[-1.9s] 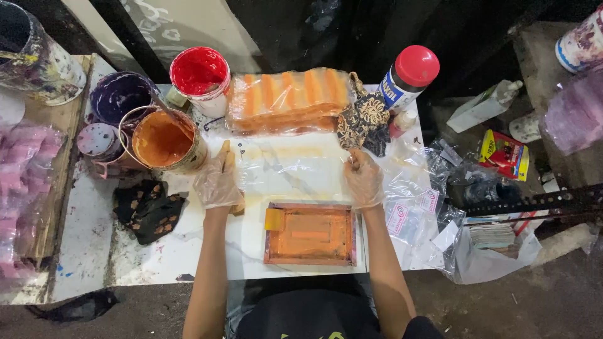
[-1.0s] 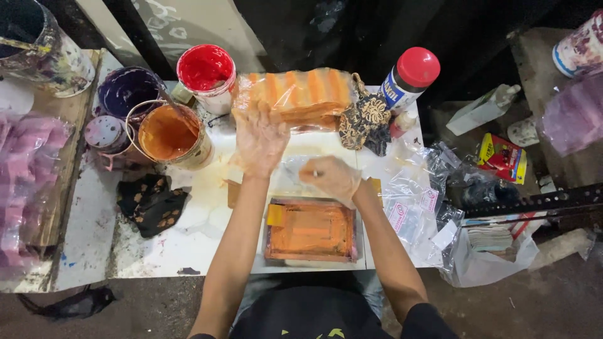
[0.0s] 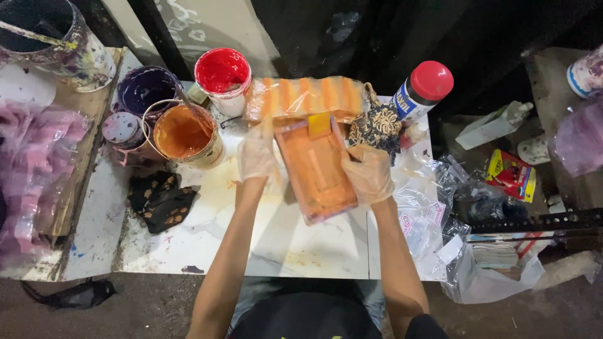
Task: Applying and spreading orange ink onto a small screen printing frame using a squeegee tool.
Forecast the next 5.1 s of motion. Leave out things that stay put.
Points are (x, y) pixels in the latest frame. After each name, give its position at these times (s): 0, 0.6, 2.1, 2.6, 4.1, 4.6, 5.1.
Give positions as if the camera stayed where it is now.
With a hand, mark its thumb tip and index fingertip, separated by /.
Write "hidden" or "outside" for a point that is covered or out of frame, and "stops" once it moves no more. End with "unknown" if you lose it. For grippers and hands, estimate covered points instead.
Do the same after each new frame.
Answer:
small orange-inked screen printing frame: (317, 168) (312, 161) (293, 166) (260, 179) (260, 175) stops
small yellow squeegee: (319, 125) (321, 119) (314, 129) (277, 149) (269, 154) (255, 165) (264, 200)
left hand: (275, 141)/(276, 130) (288, 147)/(274, 134) (262, 153)/(252, 138) (251, 158)/(242, 147) (245, 164)/(239, 175) (244, 161)/(237, 172) (248, 151)/(241, 164)
right hand: (341, 158)/(345, 159) (337, 154)/(340, 159) (321, 131)/(321, 126) (286, 150)/(286, 146) (264, 156)/(267, 159) (248, 163)/(245, 163) (265, 207)/(268, 212)

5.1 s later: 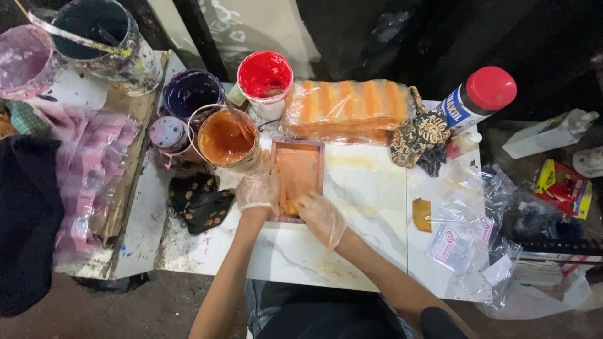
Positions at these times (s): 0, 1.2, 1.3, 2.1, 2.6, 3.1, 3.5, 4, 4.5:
small yellow squeegee: (295, 204) (293, 193) (296, 205) (292, 200) (294, 197) (303, 157) (289, 201) (291, 182) (304, 154)
left hand: (286, 158)/(276, 170) (288, 161)/(276, 177) (283, 160)/(275, 171) (281, 162)/(278, 167) (276, 167)/(273, 172) (278, 165)/(272, 169) stops
right hand: (296, 211)/(299, 216) (297, 196)/(297, 199) (302, 212)/(303, 216) (302, 201)/(302, 204) (298, 200)/(297, 205) (304, 159)/(305, 166) (295, 204)/(294, 208) (298, 183)/(295, 186) (305, 160)/(307, 162)

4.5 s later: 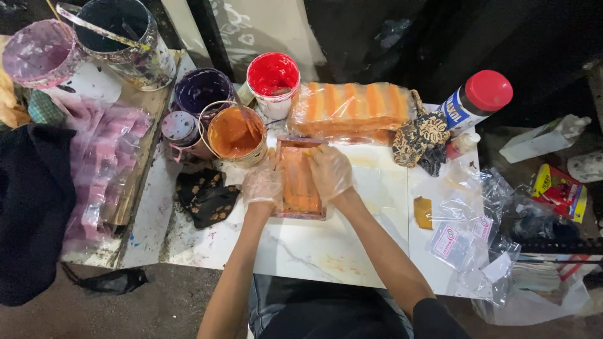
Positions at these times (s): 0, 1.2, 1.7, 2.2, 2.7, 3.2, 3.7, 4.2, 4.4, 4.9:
small yellow squeegee: (309, 153) (301, 192) (296, 194) (293, 166) (299, 178) (297, 196) (292, 167) (307, 169) (306, 161) (292, 166)
right hand: (309, 159)/(311, 161) (314, 196)/(317, 200) (300, 201)/(298, 202) (294, 167)/(293, 168) (298, 185)/(310, 194) (299, 202)/(298, 205) (294, 166)/(293, 168) (307, 173)/(311, 175) (307, 161)/(308, 165) (290, 167)/(293, 166)

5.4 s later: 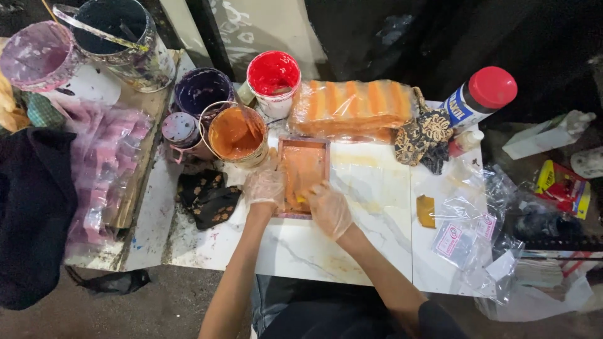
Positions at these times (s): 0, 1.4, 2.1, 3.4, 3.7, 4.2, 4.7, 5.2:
small orange-inked screen printing frame: (302, 177) (303, 178) (303, 178) (303, 180) (304, 179) (300, 179) (300, 182) (317, 155)
small yellow squeegee: (303, 198) (304, 195) (302, 179) (301, 145) (304, 143) (304, 143) (300, 143) (313, 102)
left hand: (290, 153)/(285, 155) (290, 157)/(285, 154) (292, 155)/(285, 155) (283, 164)/(282, 162) (283, 161)/(279, 155) (277, 178)/(273, 172) (284, 163)/(278, 162) (296, 148)/(283, 153)
right hand: (305, 200)/(304, 201) (312, 194)/(311, 201) (304, 179)/(302, 180) (306, 146)/(305, 143) (329, 141)/(326, 133) (336, 152)/(331, 150) (340, 151)/(334, 150) (366, 138)/(362, 137)

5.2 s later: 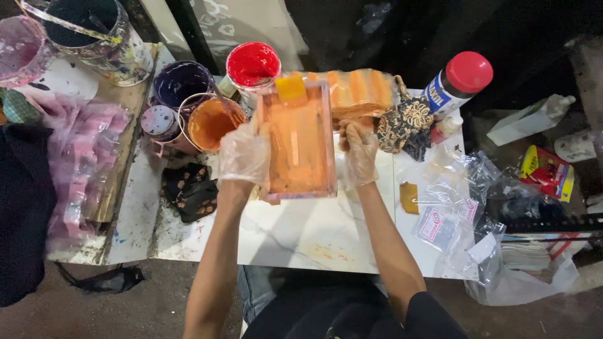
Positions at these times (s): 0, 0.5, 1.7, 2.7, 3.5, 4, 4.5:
small orange-inked screen printing frame: (296, 141) (288, 115) (307, 165) stops
small yellow squeegee: (290, 89) (279, 62) (307, 127) (310, 131) (310, 132) (310, 157) (303, 149)
left hand: (275, 134)/(262, 140) (268, 102)/(259, 107) (278, 180)/(279, 150) (288, 157)/(285, 159) stops
right hand: (346, 124)/(342, 123) (349, 143)/(346, 140) (330, 171)/(332, 161) (327, 168)/(330, 173) (319, 132)/(318, 130) (313, 162)/(315, 165) (306, 151)/(307, 153)

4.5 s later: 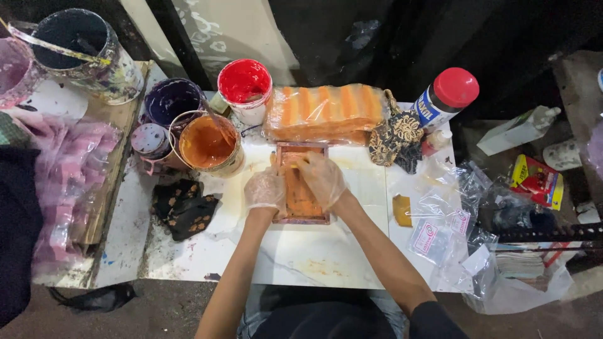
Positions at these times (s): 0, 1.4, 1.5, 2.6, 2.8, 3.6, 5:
small yellow squeegee: (295, 164) (300, 182) (296, 167) (299, 197) (300, 194) (307, 177) (311, 168)
right hand: (298, 167)/(299, 169) (304, 178)/(303, 182) (301, 165)/(296, 167) (304, 201)/(306, 209) (308, 197)/(307, 203) (307, 179)/(308, 174) (308, 173)/(310, 174)

